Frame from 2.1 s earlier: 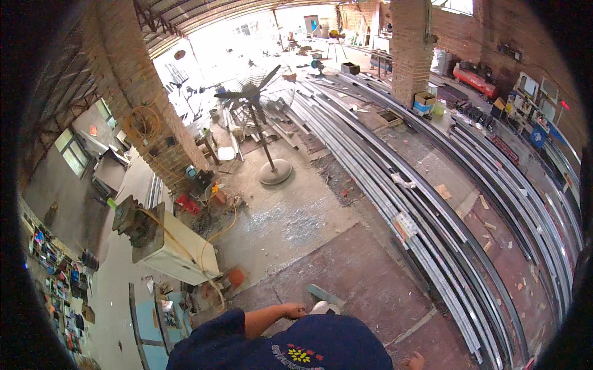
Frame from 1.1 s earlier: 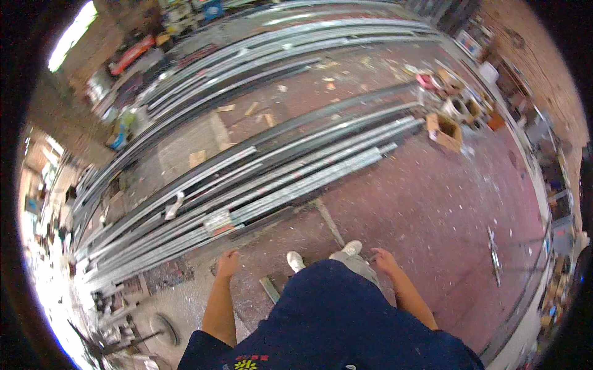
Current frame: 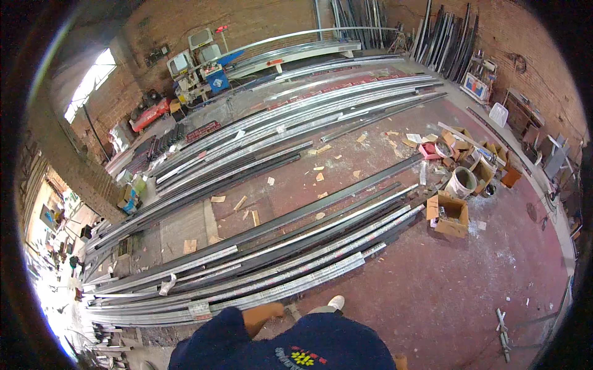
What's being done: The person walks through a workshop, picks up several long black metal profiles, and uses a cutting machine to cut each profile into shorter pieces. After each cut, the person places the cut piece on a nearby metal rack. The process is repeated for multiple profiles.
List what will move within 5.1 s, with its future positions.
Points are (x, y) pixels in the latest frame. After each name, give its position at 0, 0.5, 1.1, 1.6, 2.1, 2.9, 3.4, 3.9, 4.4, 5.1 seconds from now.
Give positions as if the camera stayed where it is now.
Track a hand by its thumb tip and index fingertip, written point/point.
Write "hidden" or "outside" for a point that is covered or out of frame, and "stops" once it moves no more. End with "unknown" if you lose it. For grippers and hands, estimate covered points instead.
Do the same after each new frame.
left hand: (285, 315)/(278, 314) (369, 233)/(362, 235) (383, 263)/(378, 263) (415, 176)/(409, 180) (401, 191)/(396, 197) (368, 155)/(365, 158) (334, 101)/(331, 104) (350, 109)/(350, 113) (334, 118)/(335, 121) (291, 109)/(292, 112)
right hand: (389, 351)/(388, 355) (435, 318)/(435, 322) (466, 292)/(465, 291) (477, 238)/(475, 239) (474, 198)/(471, 197) (419, 130)/(417, 131) (403, 118)/(399, 117) (382, 91)/(379, 91) (347, 78)/(345, 80) (323, 76)/(321, 78)

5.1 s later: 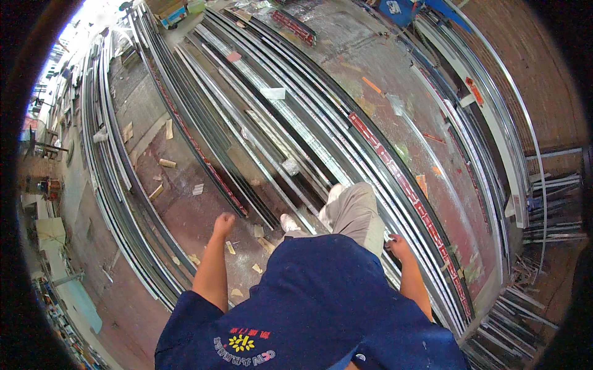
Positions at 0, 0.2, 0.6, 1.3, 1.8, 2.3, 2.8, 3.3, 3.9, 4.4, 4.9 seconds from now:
left hand: (235, 217)/(233, 217) (239, 243)/(237, 244) (270, 192)/(266, 193) (275, 142)/(270, 147) (243, 47)/(240, 52) (268, 70)/(263, 76) (319, 18)/(314, 22) (306, 20)/(303, 24) outside outside outside
right hand: (389, 243)/(389, 236) (388, 225)/(387, 220) (375, 160)/(373, 157) (396, 116)/(394, 113) (375, 73)/(374, 75) (386, 67)/(386, 68) (391, 43)/(390, 43) (368, 12)/(368, 15) outside outside outside

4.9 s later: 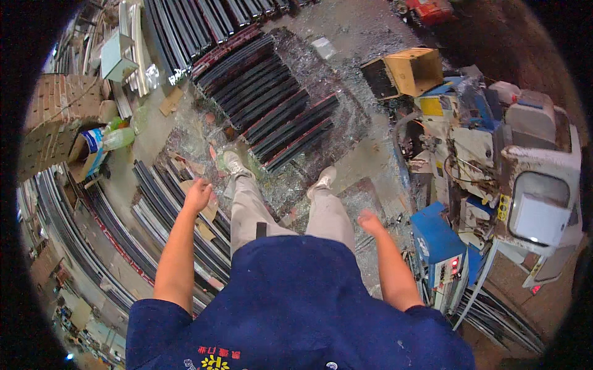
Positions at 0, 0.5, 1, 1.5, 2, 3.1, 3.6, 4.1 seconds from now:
bundle of black metal profiles with red film: (296, 135) (296, 135) (300, 137) (300, 136) (304, 141) (284, 120) (142, 263) (131, 317)
left hand: (211, 187)/(208, 185) (266, 151)/(264, 144) (296, 133)/(287, 120) (297, 138)/(287, 123) (296, 137)/(289, 126) (267, 120)/(269, 106) (147, 308)/(146, 282) (159, 342)/(159, 325)
right hand: (359, 218)/(361, 212) (309, 166)/(318, 165) (310, 144)/(304, 150) (312, 146)/(305, 147) (315, 146)/(306, 143) (305, 137)/(293, 135) (181, 288)/(177, 265) (123, 326)/(136, 307)

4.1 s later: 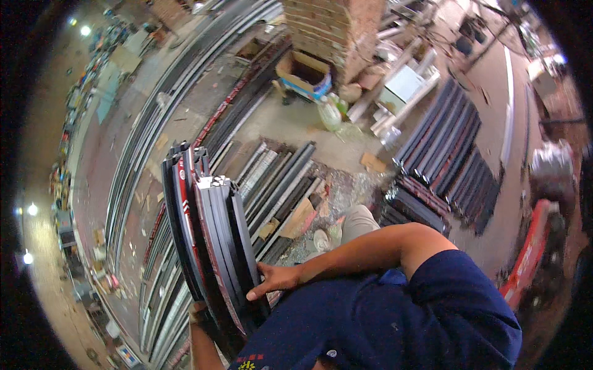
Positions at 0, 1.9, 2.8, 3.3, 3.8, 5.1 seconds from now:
bundle of black metal profiles with red film: (215, 254) (126, 99) (97, 114) (88, 128) (89, 122) (82, 94)
left hand: (199, 287)/(212, 276) (131, 124)/(141, 123) (101, 130)/(105, 129) (92, 145)/(96, 143) (90, 125)/(94, 125) (81, 105)/(84, 105)
right hand: (250, 297)/(243, 270) (130, 83)/(137, 100) (96, 98)/(102, 110) (84, 112)/(92, 121) (88, 110)/(92, 118) (82, 91)/(86, 93)

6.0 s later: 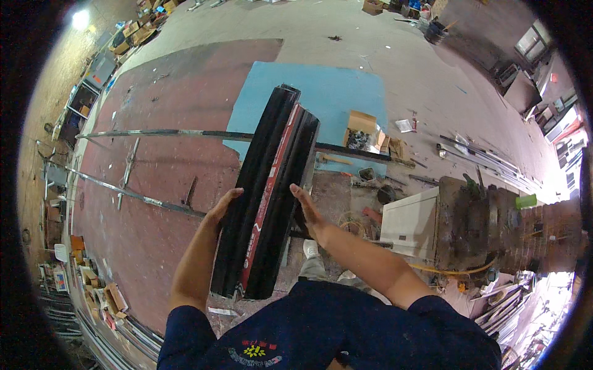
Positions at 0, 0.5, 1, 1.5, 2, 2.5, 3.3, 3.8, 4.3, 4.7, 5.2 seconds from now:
single black metal profile: hidden hidden hidden hidden (387, 262) (397, 327) outside outside outside outside (424, 349)
left hand: (240, 191)/(254, 197) (241, 182)/(253, 189) (281, 203)/(265, 179) (293, 203)/(261, 173) (345, 299)/(364, 264) (386, 330)/(415, 334) (334, 303)/(337, 282) (351, 305)/(357, 287) (366, 310)/(373, 296) (362, 296)/(363, 282) (365, 283)/(363, 271)
right hand: (293, 190)/(285, 192) (314, 181)/(303, 183) (305, 184)/(308, 179) (393, 283)/(397, 276) (407, 323)/(414, 315) (398, 344)/(402, 341) outside outside outside outside (427, 357)/(419, 359)

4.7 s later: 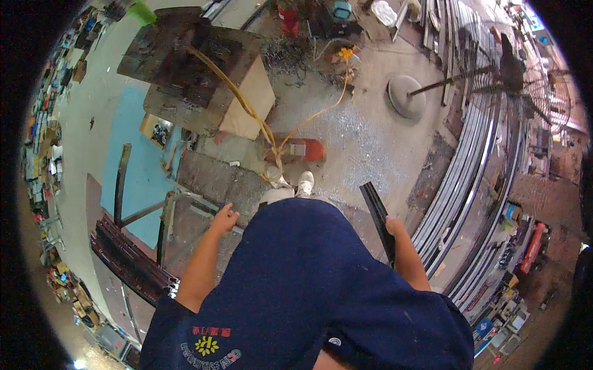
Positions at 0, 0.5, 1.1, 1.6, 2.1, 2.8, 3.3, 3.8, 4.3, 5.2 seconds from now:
single black metal profile: (383, 224) (374, 150) (358, 112) (311, 90) (307, 84) (298, 83) (293, 81) (291, 78) (296, 85) (357, 95)
left hand: (238, 214)/(231, 204) (233, 203)/(226, 197) (292, 208)/(283, 205) (215, 137)/(200, 145) (189, 122)/(194, 127) (187, 127)/(190, 131) (194, 137)/(192, 140) (192, 133)/(193, 134) (192, 131)/(192, 133) (196, 123)/(191, 129)
right hand: (386, 217)/(392, 224) (389, 153)/(389, 160) (376, 108)/(378, 112) (330, 86)/(333, 95) (324, 83)/(324, 91) (323, 82)/(325, 87) (321, 79)/(326, 89) (317, 75)/(328, 87) (318, 88)/(318, 94) (376, 115)/(374, 126)

